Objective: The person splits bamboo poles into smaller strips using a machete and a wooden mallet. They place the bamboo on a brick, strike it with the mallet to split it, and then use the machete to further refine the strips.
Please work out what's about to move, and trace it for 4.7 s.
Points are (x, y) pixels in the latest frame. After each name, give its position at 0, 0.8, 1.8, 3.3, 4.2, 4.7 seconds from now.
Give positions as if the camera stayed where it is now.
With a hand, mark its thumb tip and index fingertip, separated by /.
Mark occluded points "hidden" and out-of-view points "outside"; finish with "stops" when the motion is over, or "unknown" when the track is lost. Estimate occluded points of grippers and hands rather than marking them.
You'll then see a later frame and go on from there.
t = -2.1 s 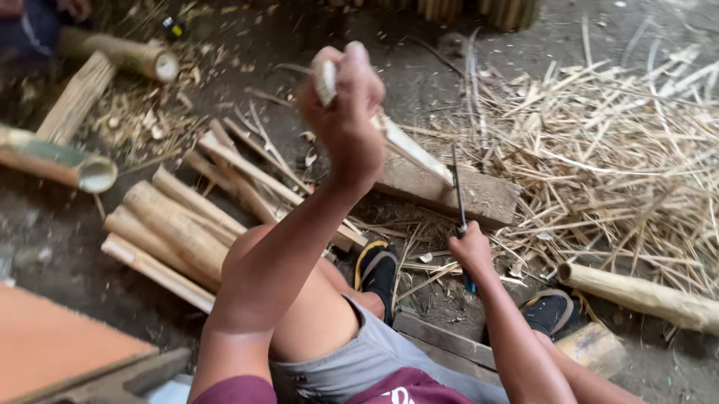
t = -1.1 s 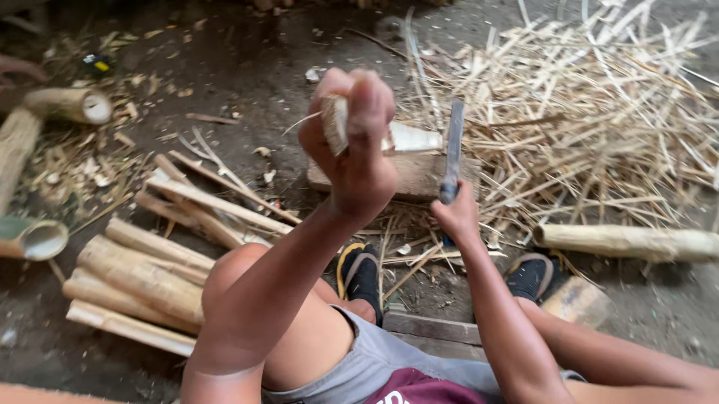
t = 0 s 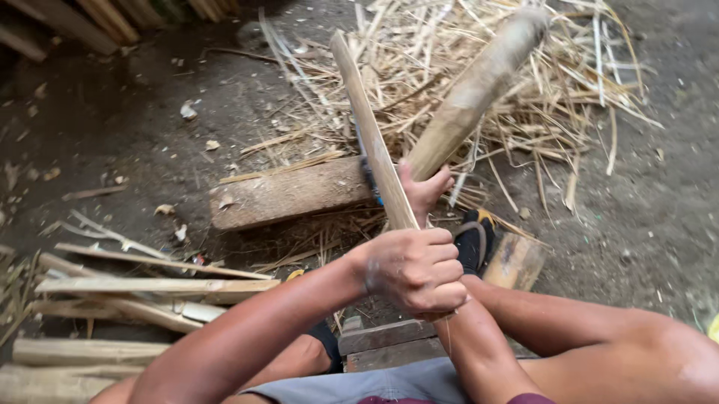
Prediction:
split bamboo strip: (380, 157) (54, 325) (156, 252) (169, 352) (139, 322) (124, 307)
machete with blue handle: (366, 166) (366, 166) (366, 166) (245, 208) (224, 206) (276, 202)
wooden club mallet: (474, 95) (1, 242) outside hidden hidden hidden
left hand: (461, 298)/(440, 287) (216, 323)/(201, 328) (310, 276)/(287, 273) (121, 369)/(142, 374) (57, 307)/(79, 323) (33, 298)/(52, 309)
right hand: (405, 160)/(443, 160) (137, 241)/(148, 204) (217, 208)/(210, 193) (307, 299)/(308, 276) (296, 263)/(294, 248) (311, 242)/(311, 227)

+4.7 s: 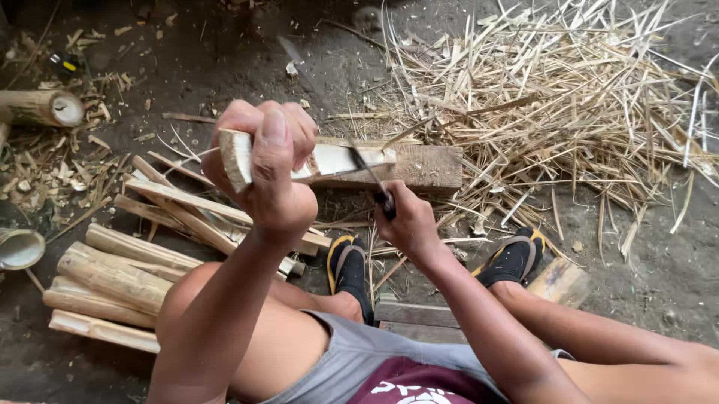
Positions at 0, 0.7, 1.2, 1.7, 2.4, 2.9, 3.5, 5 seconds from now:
split bamboo strip: (317, 160) (323, 171) (337, 189) (323, 156) (304, 159) (286, 151) (293, 161) (272, 153)
machete with blue handle: (365, 166) (404, 182) (358, 166) (349, 151) (366, 154) (380, 154) (338, 148) (414, 188)
left hand: (274, 127)/(273, 144) (302, 138)/(315, 157) (320, 157)/(324, 182) (289, 129)/(291, 160) (230, 114)/(247, 166) (207, 95)/(235, 142) (226, 104)/(251, 137) (169, 92)/(207, 109)
right hand: (387, 209)/(392, 195) (422, 229)/(424, 220) (392, 249)/(400, 238) (394, 233)/(401, 220) (381, 218)/(391, 205) (399, 208)/(404, 200) (380, 229)/(385, 214) (428, 230)/(436, 216)

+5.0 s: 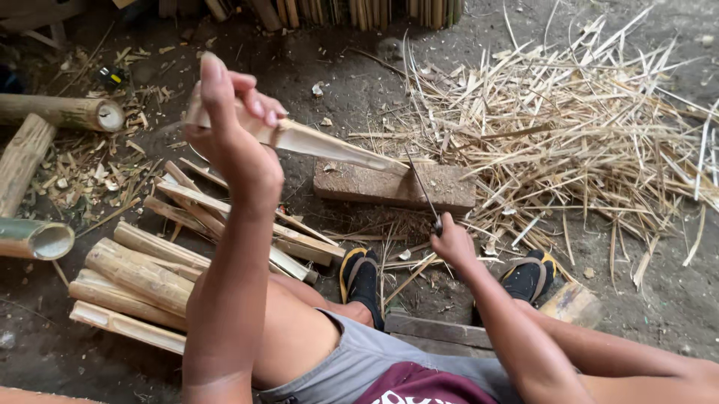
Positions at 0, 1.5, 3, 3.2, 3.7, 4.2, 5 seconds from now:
split bamboo strip: (301, 139) (313, 140) (319, 139) (319, 136) (312, 133) (315, 135) (306, 126)
machete with blue handle: (426, 196) (405, 178) (359, 174) (399, 172) (421, 195) (402, 194) (400, 187)
left hand: (219, 76)/(248, 95) (253, 87)/(251, 121) (258, 77)/(271, 119) (252, 68)/(269, 103) (245, 55)/(262, 102) (262, 47)/(267, 96) (232, 45)/(251, 91)
right hand: (437, 239)/(446, 226) (411, 222)/(419, 210) (397, 230)/(407, 221) (412, 222)/(420, 204) (430, 229)/(435, 219) (415, 230)/(422, 222) (415, 234)/(422, 222)

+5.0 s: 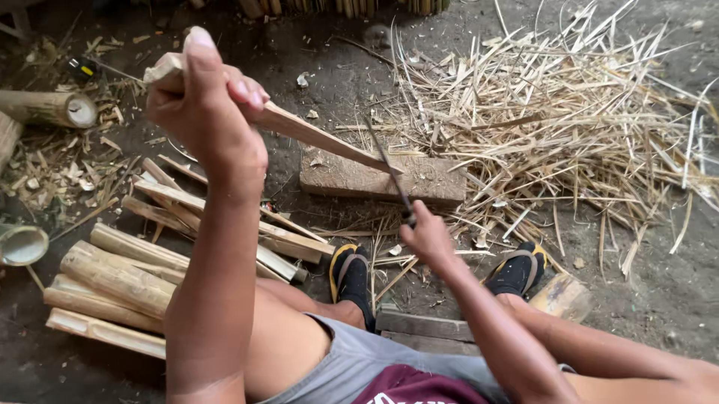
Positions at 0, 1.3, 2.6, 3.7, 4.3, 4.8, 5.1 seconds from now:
split bamboo strip: (286, 123) (311, 83) (313, 125) (328, 121) (333, 152) (311, 139) (306, 135)
machete with blue handle: (393, 177) (434, 202) (392, 166) (418, 191) (391, 171) (398, 160) (408, 172)
left hand: (198, 35)/(223, 87) (335, 82)/(344, 106) (239, 60)/(274, 100) (272, 70)/(298, 102) (294, 111)/(301, 139) (261, 95)/(276, 131) (264, 95)/(278, 128)
right hand: (410, 226)/(416, 213) (428, 241)/(441, 233) (407, 217)/(411, 211) (420, 227)/(431, 218) (398, 222)/(407, 213) (409, 215)/(411, 202) (409, 211)/(420, 197)

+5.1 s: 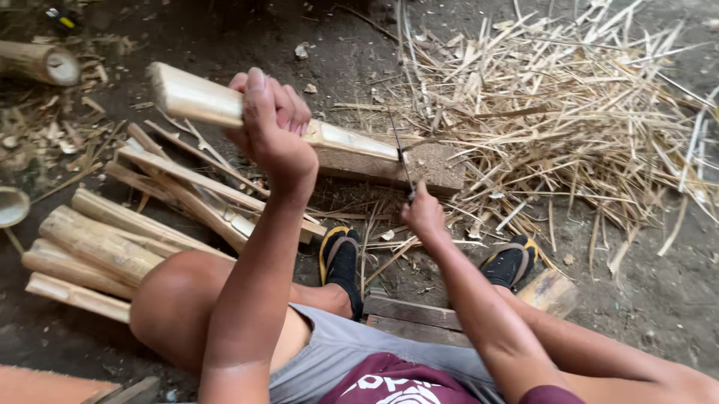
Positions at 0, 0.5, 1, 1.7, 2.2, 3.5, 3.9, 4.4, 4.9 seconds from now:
split bamboo strip: (301, 128) (297, 137) (333, 133) (296, 119) (284, 116) (262, 105) (287, 105) (264, 106) (295, 103)
machete with blue handle: (403, 166) (410, 181) (373, 151) (365, 169) (392, 153) (415, 165) (368, 179) (328, 143) (414, 197)
left hand: (257, 84)/(271, 119) (232, 92)/(258, 113) (335, 103)/(332, 145) (217, 63)/(247, 105) (230, 63)/(254, 109) (177, 45)/(191, 83) (224, 45)/(251, 86) (185, 44)/(223, 88) (246, 60)/(275, 64)
right hand: (403, 205)/(415, 192) (415, 214)/(427, 205) (400, 229)/(410, 221) (380, 209)/(387, 196) (413, 218)/(415, 208) (416, 200)/(423, 180) (378, 207)/(383, 190) (367, 211)/(372, 201) (416, 230)/(423, 223)

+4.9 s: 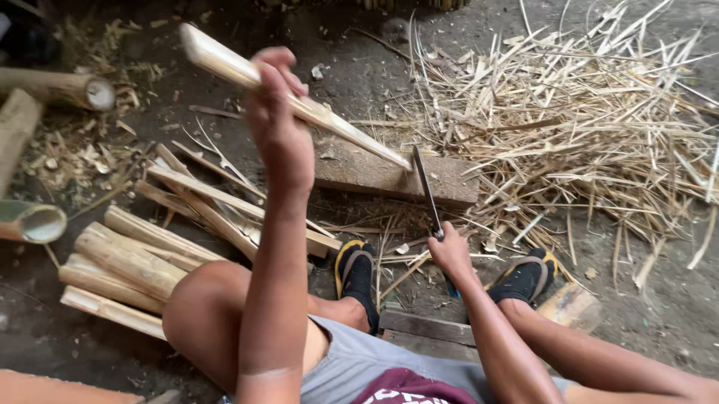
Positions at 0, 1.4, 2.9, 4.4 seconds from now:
split bamboo strip: (309, 110) (325, 107) (330, 95) (227, 213)
machete with blue handle: (428, 200) (410, 153) (390, 146) (272, 213)
left hand: (261, 69)/(290, 71) (297, 50)/(314, 104) (293, 22)/(314, 57) (252, 220)/(247, 234)
right hand: (429, 233)/(437, 226) (420, 210)/(424, 197) (419, 208)/(420, 201) (302, 249)/(310, 244)

